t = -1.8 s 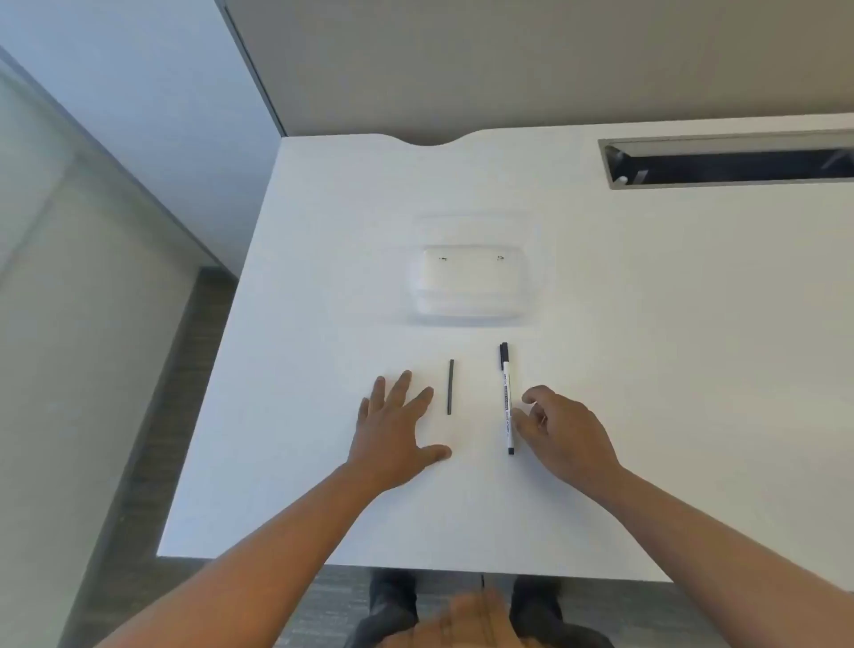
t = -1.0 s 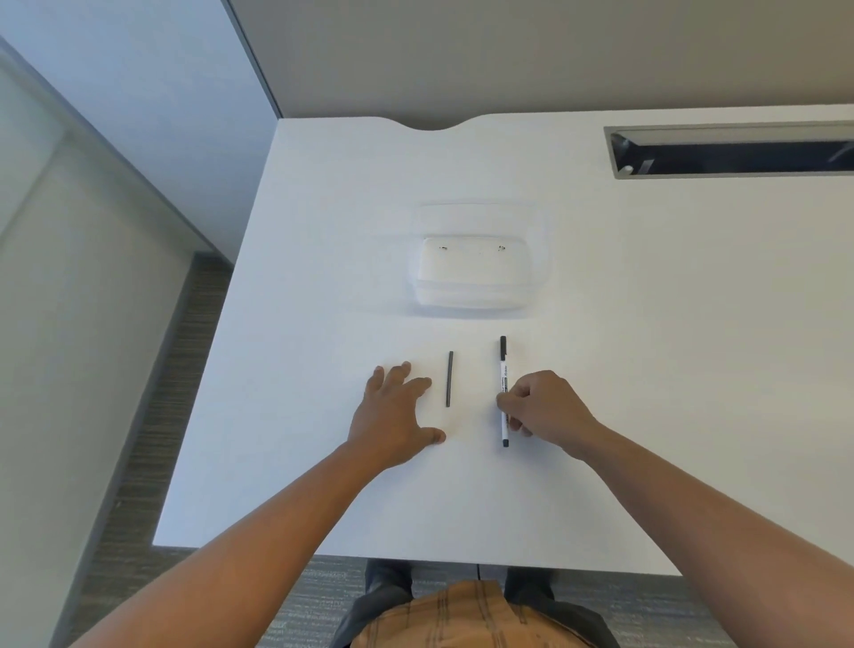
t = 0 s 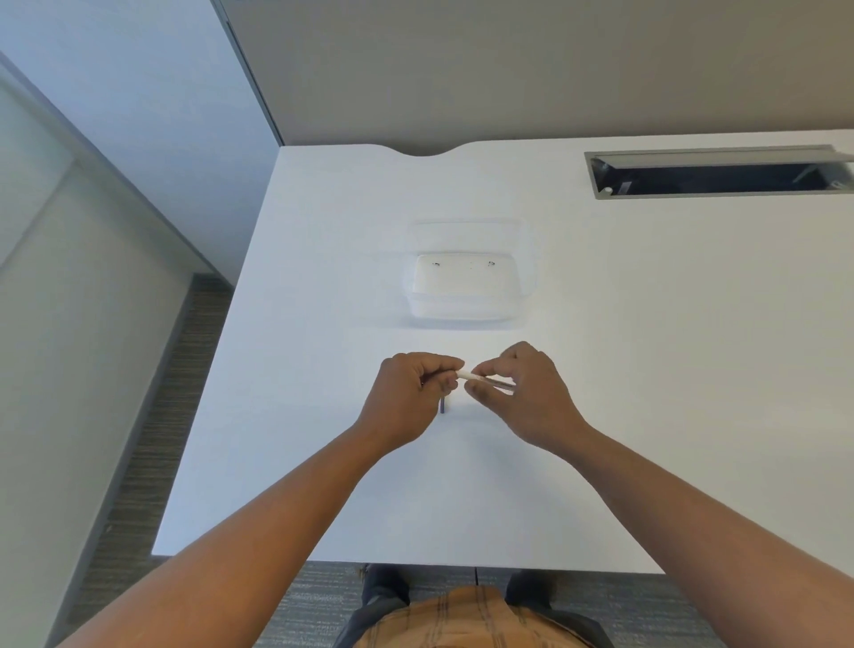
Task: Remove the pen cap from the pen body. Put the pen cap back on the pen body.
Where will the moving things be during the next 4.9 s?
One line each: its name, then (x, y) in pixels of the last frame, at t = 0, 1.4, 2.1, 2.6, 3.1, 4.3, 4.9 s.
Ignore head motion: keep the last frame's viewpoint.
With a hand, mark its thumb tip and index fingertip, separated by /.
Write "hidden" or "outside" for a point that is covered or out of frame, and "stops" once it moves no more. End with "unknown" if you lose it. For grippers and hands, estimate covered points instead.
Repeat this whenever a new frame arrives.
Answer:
white pen with black cap: (486, 381) (517, 398) (514, 397) (514, 390) (519, 394) (456, 391) (434, 362)
left hand: (443, 374)/(457, 364) (454, 394)/(432, 406) (455, 398)/(427, 408) (456, 390)/(432, 407) (456, 391)/(432, 404) (470, 356)/(486, 348) (458, 365)/(483, 354)
right hand: (471, 382)/(471, 378) (466, 394)/(489, 413) (468, 396)/(480, 411) (466, 392)/(483, 408) (475, 391)/(480, 407) (463, 360)/(468, 379) (489, 355)/(493, 392)

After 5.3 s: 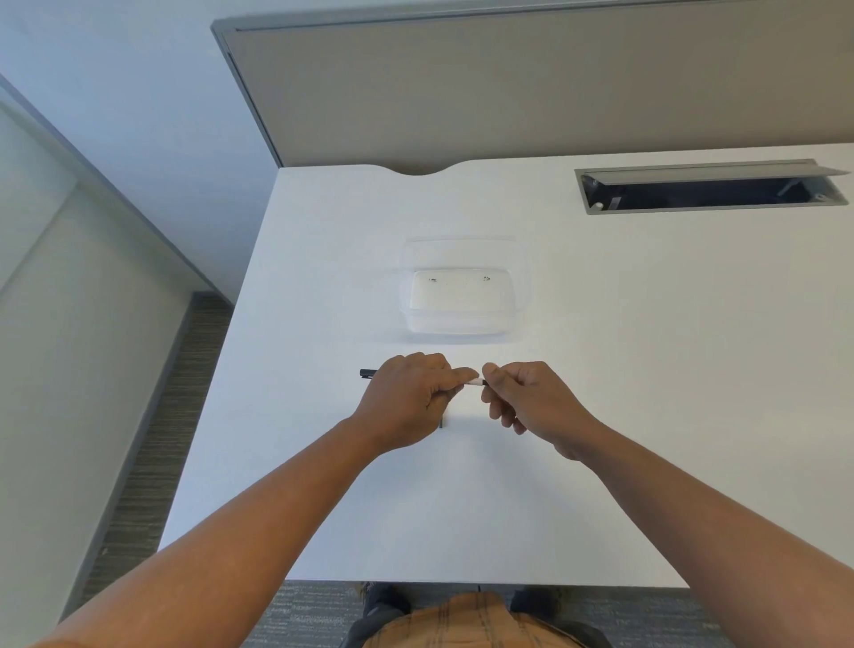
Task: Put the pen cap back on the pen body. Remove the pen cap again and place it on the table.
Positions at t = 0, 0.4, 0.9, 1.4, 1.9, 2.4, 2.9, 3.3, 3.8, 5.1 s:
white pen with black cap: (427, 378) (426, 382) (425, 384) (427, 385) (427, 392) (427, 396) (427, 387) (420, 389) (413, 389) (403, 399)
short black pen end cap: (486, 383) hidden hidden hidden hidden hidden hidden (490, 388) (506, 386) (522, 390)
left hand: (453, 378)/(475, 371) (454, 382)/(477, 375) (452, 384)/(474, 379) (456, 387)/(477, 380) (458, 391)/(481, 388) (457, 393)/(477, 393) (459, 382)/(476, 378) (450, 386)/(469, 389) (442, 386)/(462, 378) (436, 387)/(454, 382)
right hand: (483, 369)/(486, 403) (483, 376)/(485, 402) (479, 378)/(482, 402) (486, 386)/(486, 405) (488, 396)/(490, 411) (487, 396)/(488, 416) (493, 387)/(488, 393) (487, 394)/(488, 397) (514, 395)/(513, 400) (511, 401)/(528, 395)

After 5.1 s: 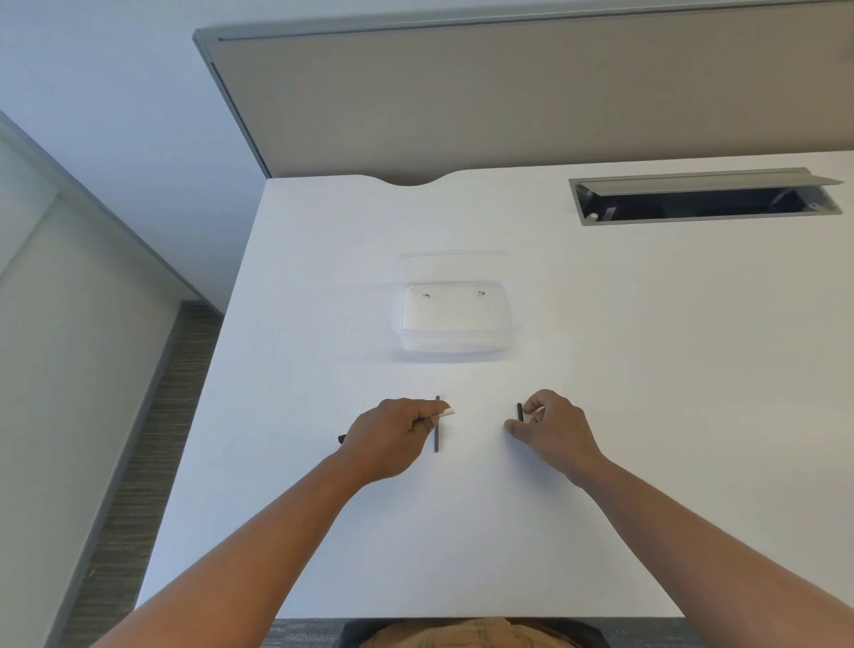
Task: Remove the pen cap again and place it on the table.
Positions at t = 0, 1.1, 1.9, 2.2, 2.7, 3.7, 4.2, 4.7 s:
white pen with black cap: (398, 425) (442, 460) (506, 379) (496, 384) (497, 378) (480, 379) (482, 386) (409, 374)
left hand: (431, 412)/(450, 405) (458, 436)/(478, 432) (449, 383)/(464, 400) (443, 379)/(474, 402) (444, 379)/(456, 380) (412, 456)/(410, 380) (458, 410)/(467, 417) (464, 401)/(456, 401)
right hand: (508, 423)/(526, 416) (467, 431)/(452, 404) (484, 394)/(486, 402) (472, 397)/(473, 405) (477, 391)/(480, 404) (467, 383)/(475, 402) (467, 394)/(473, 404) (460, 411)/(458, 403)

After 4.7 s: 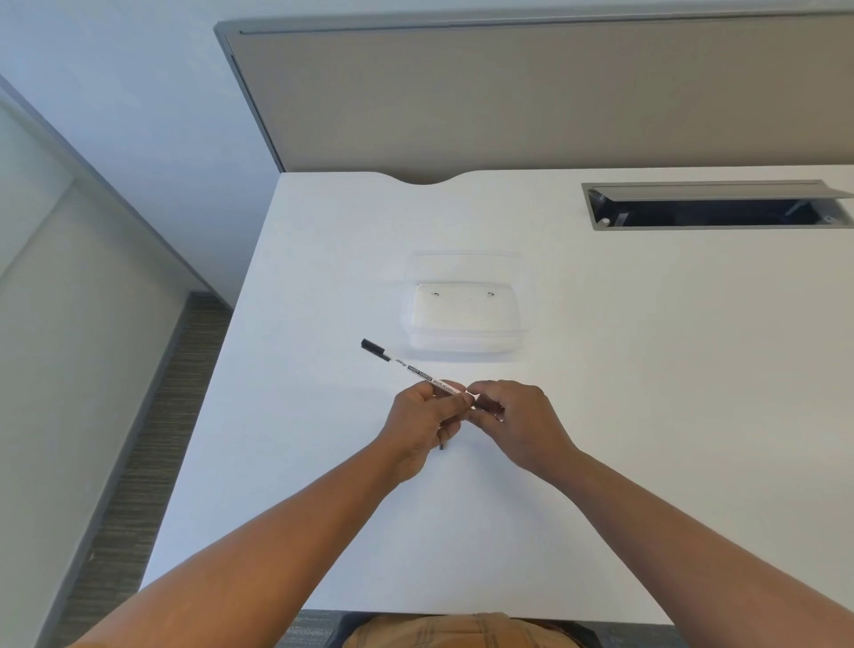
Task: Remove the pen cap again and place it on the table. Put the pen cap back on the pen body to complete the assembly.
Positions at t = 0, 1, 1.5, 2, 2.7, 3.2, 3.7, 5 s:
white pen with black cap: (418, 371) (411, 395) (408, 397) (392, 395) (397, 392) (397, 395) (398, 415) (396, 430)
thin dark ink refill: (442, 440) (442, 440) (442, 440) (442, 440) (442, 440) (442, 440) (442, 440) (449, 416)
thin dark ink refill: hidden (478, 400) (481, 401) (487, 375) (462, 318) (462, 333) (463, 350) (463, 350)
left hand: (472, 400)/(463, 400) (440, 394)/(452, 394) (437, 395)/(451, 393) (420, 390)/(423, 400) (419, 379)/(416, 389) (418, 381)/(416, 392) (413, 400)/(414, 413) (408, 420)/(414, 425)
right hand: (467, 410)/(465, 402) (476, 402)/(475, 406) (474, 408)/(467, 390) (494, 374)/(482, 374) (473, 319)/(470, 327) (474, 305)/(481, 316) (465, 365)/(463, 367) (459, 434)/(465, 440)

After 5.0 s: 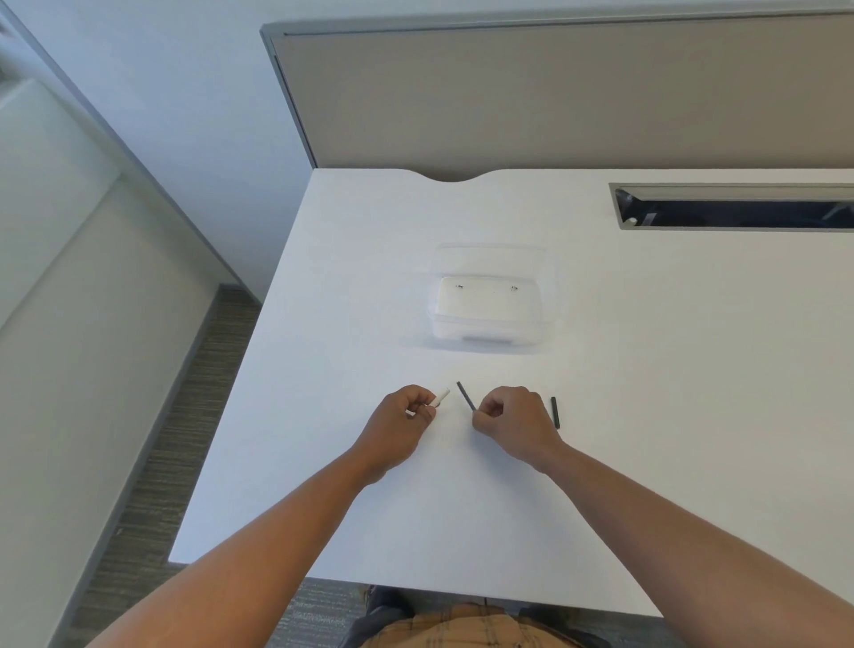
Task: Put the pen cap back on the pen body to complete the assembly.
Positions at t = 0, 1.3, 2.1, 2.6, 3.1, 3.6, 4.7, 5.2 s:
white pen with black cap: (418, 413) (437, 400) (450, 385) (454, 382) (454, 384) (455, 386) (441, 383) (430, 384)
thin dark ink refill: (470, 402) (493, 357) hidden hidden hidden hidden hidden hidden
short black pen end cap: (555, 412) hidden hidden hidden (555, 407) (551, 407) (492, 358) (497, 368)
left hand: (430, 404)/(436, 409) (450, 392)/(458, 393) (450, 376)/(458, 371) (456, 370)/(461, 368) (457, 370)/(462, 369) (457, 374)/(463, 371) (458, 374)/(472, 366) (452, 379)/(468, 374)
right hand: (480, 420)/(485, 427) (481, 370)/(483, 367) (495, 378)/(495, 372) (537, 390)/(538, 380) (548, 417)/(564, 420) (556, 423)/(564, 429) (512, 368)/(506, 367) (516, 367)/(504, 371)

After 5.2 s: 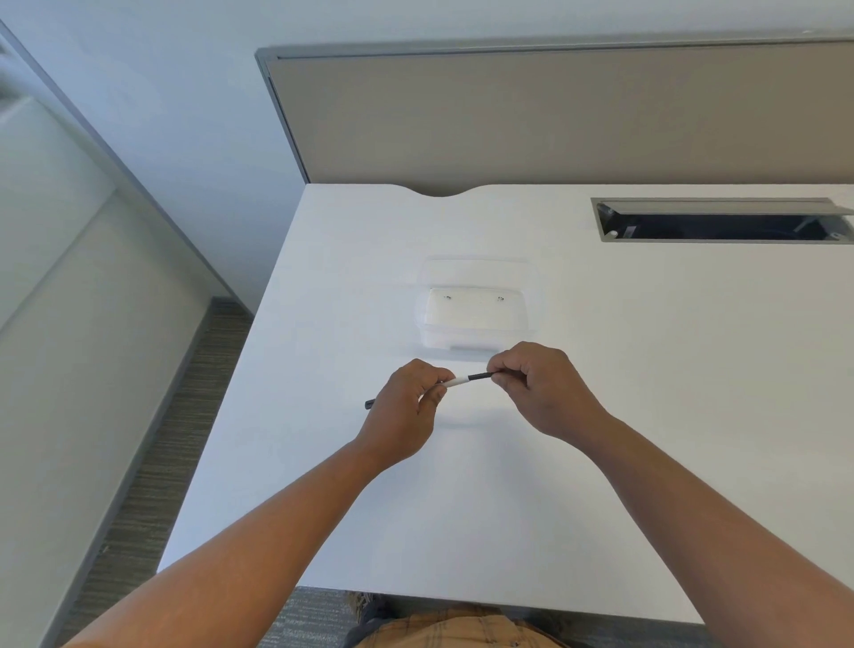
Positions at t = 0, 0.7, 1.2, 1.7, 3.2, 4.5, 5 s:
white pen with black cap: (418, 391) (427, 395) (428, 394) (429, 398) (431, 395) (448, 392) (450, 388)
short black pen end cap: (482, 375) (485, 386) (488, 390) (492, 395) hidden hidden hidden
left hand: (438, 387)/(455, 381) (452, 389)/(477, 379) (456, 391)/(481, 382) (461, 392)/(479, 387) (466, 391)/(485, 399) (483, 387)/(496, 398) (483, 386)/(500, 393)
right hand: (500, 374)/(488, 378) (492, 379)/(493, 396) (493, 388)/(494, 400) (497, 397)/(495, 409) (488, 403)/(488, 396) (506, 384)/(498, 396) (510, 376)/(506, 396)

